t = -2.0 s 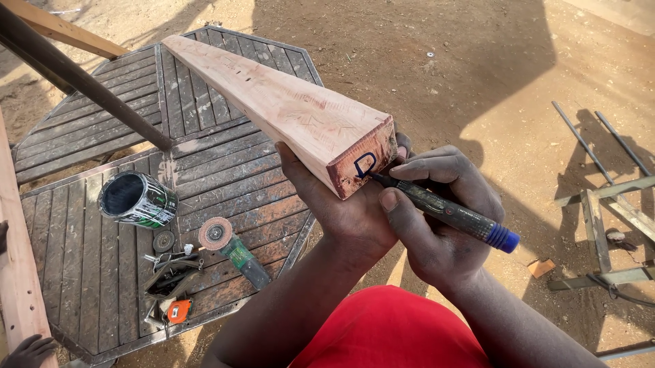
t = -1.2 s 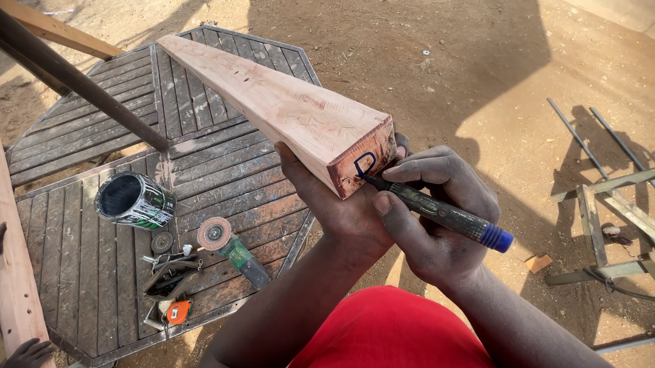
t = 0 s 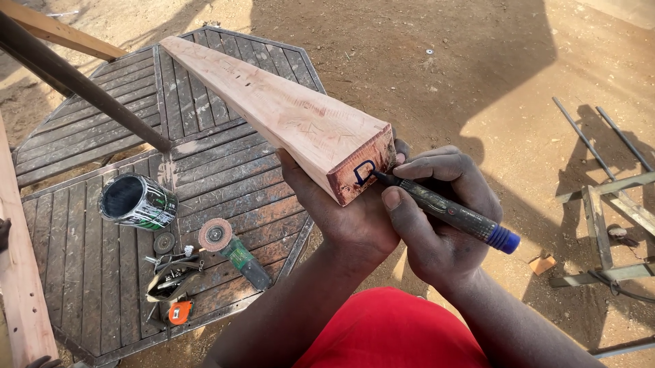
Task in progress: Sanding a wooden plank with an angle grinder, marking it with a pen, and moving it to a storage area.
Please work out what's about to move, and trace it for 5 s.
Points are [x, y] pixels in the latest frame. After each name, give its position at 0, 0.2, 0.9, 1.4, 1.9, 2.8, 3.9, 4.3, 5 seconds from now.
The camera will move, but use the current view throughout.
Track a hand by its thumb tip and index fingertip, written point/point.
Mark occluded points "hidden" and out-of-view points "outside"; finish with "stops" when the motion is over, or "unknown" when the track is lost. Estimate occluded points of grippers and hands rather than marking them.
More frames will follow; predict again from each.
pinkish wooden plank: [285, 112] [284, 113] [278, 144] [274, 168] [251, 176] [258, 183] stops
black and blue marker pen: [446, 210] [448, 210] [482, 230] [508, 245] [528, 262] [539, 256] [481, 277] [473, 252] [237, 204]
blue marker cap: hidden hidden hidden hidden hidden [439, 282] [425, 287] [429, 261] hidden
left hand: [285, 149]/[381, 144] [285, 151]/[381, 144] [294, 201]/[368, 189] [348, 262]/[360, 272] [329, 306]/[331, 319] [449, 275]/[455, 280] [458, 287]/[461, 288] [463, 255]/[455, 256] [244, 210]/[239, 213]
right hand: [394, 191]/[405, 175] [394, 191]/[405, 176] [438, 210]/[452, 199] [472, 227]/[477, 223] [494, 258]/[501, 250] [537, 268]/[527, 255] [484, 290]/[469, 282] [484, 252]/[466, 244] [398, 160]/[392, 162]

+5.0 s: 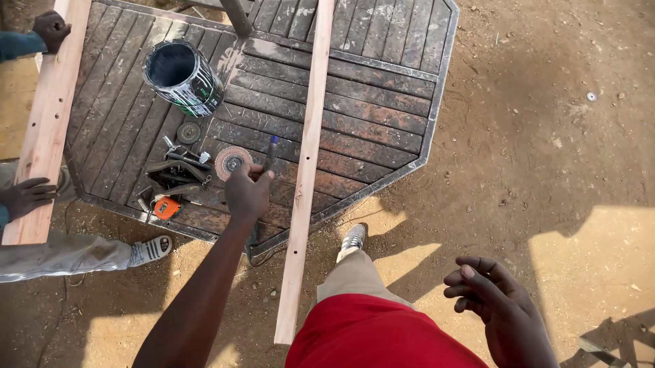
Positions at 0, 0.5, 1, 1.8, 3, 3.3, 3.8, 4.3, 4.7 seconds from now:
pinkish wooden plank: [310, 143] [310, 143] [310, 143] [310, 143] [362, 22] [406, 6] outside outside outside
black and blue marker pen: [270, 158] [219, 129] [225, 140] [225, 140] [225, 140] hidden hidden hidden hidden
left hand: [271, 174]/[265, 172] [215, 139]/[209, 138] [309, 114]/[297, 104] [405, 94]/[412, 86] [420, 28]/[395, 43] outside/[447, 19] outside unknown
right hand: [466, 272]/[458, 262] [438, 175]/[431, 176] [430, 134]/[422, 140] [590, 51]/[577, 58] outside outside outside outside outside

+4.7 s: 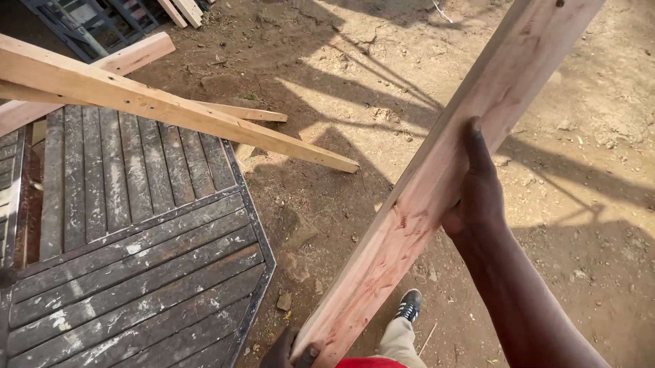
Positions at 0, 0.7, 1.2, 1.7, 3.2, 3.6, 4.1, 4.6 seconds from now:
pinkish wooden plank: [435, 179] outside outside outside outside outside outside outside
left hand: [323, 339]/[309, 346] [394, 168]/[388, 171] [384, 56]/[374, 64] outside/[352, 7] outside outside outside outside
right hand: [472, 121]/[449, 122] outside outside outside outside outside outside outside

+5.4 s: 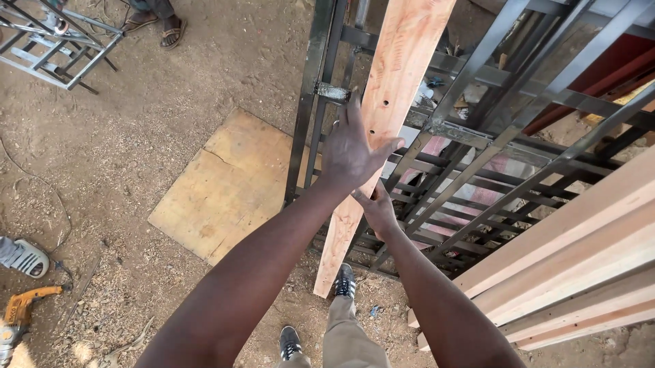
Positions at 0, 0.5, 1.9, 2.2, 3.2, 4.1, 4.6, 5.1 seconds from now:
pinkish wooden plank: [384, 112] [373, 88] [344, 190] [344, 190] [344, 190] hidden hidden hidden
left hand: [399, 146]/[356, 99] [392, 109]/[354, 78] [257, 358]/[246, 347] outside outside outside outside outside
right hand: [352, 188]/[361, 175] [349, 159]/[356, 153] [352, 312]/[362, 305] [311, 359]/[319, 345] outside outside outside outside

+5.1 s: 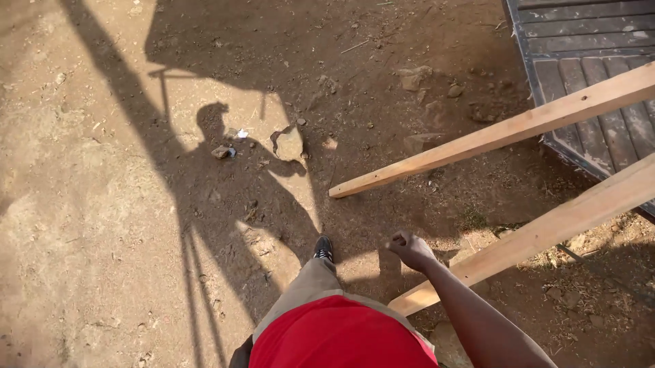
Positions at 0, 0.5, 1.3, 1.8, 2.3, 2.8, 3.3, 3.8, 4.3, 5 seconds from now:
yellowish wooden plank: [496, 137] [496, 137] [528, 131] [519, 92] outside outside outside outside outside outside
left hand: [274, 353]/[270, 351] [255, 113]/[250, 115] unknown
right hand: [384, 246]/[392, 240] [415, 210]/[421, 220] [508, 109]/[508, 139] [481, 76]/[489, 91] [430, 42]/[442, 55] [444, 32]/[455, 44] unknown

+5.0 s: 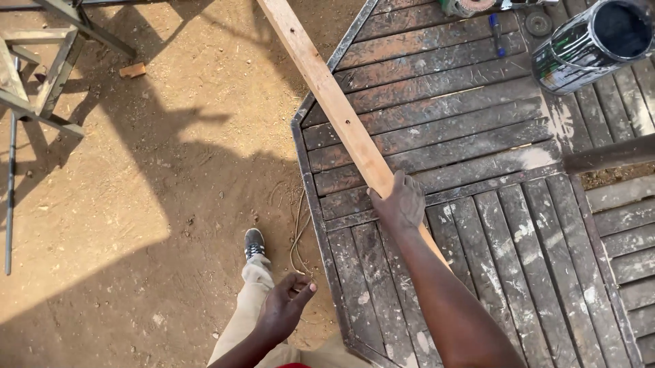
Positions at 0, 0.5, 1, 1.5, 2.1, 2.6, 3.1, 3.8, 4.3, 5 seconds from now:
yellowish wooden plank: [374, 169] [374, 157] [368, 148] [361, 147] [372, 153] stops
green angle grinder: [466, 6] [466, 6] [466, 6] [466, 6] [466, 6] [441, 4] outside outside [165, 49] [171, 62]
left hand: [314, 281]/[312, 284] [196, 184]/[197, 190] [262, 86]/[262, 92] outside outside outside outside outside outside outside
right hand: [369, 188]/[393, 180] [365, 183]/[397, 174] [371, 178]/[400, 167] [373, 188]/[397, 172] [300, 95]/[343, 104] unknown

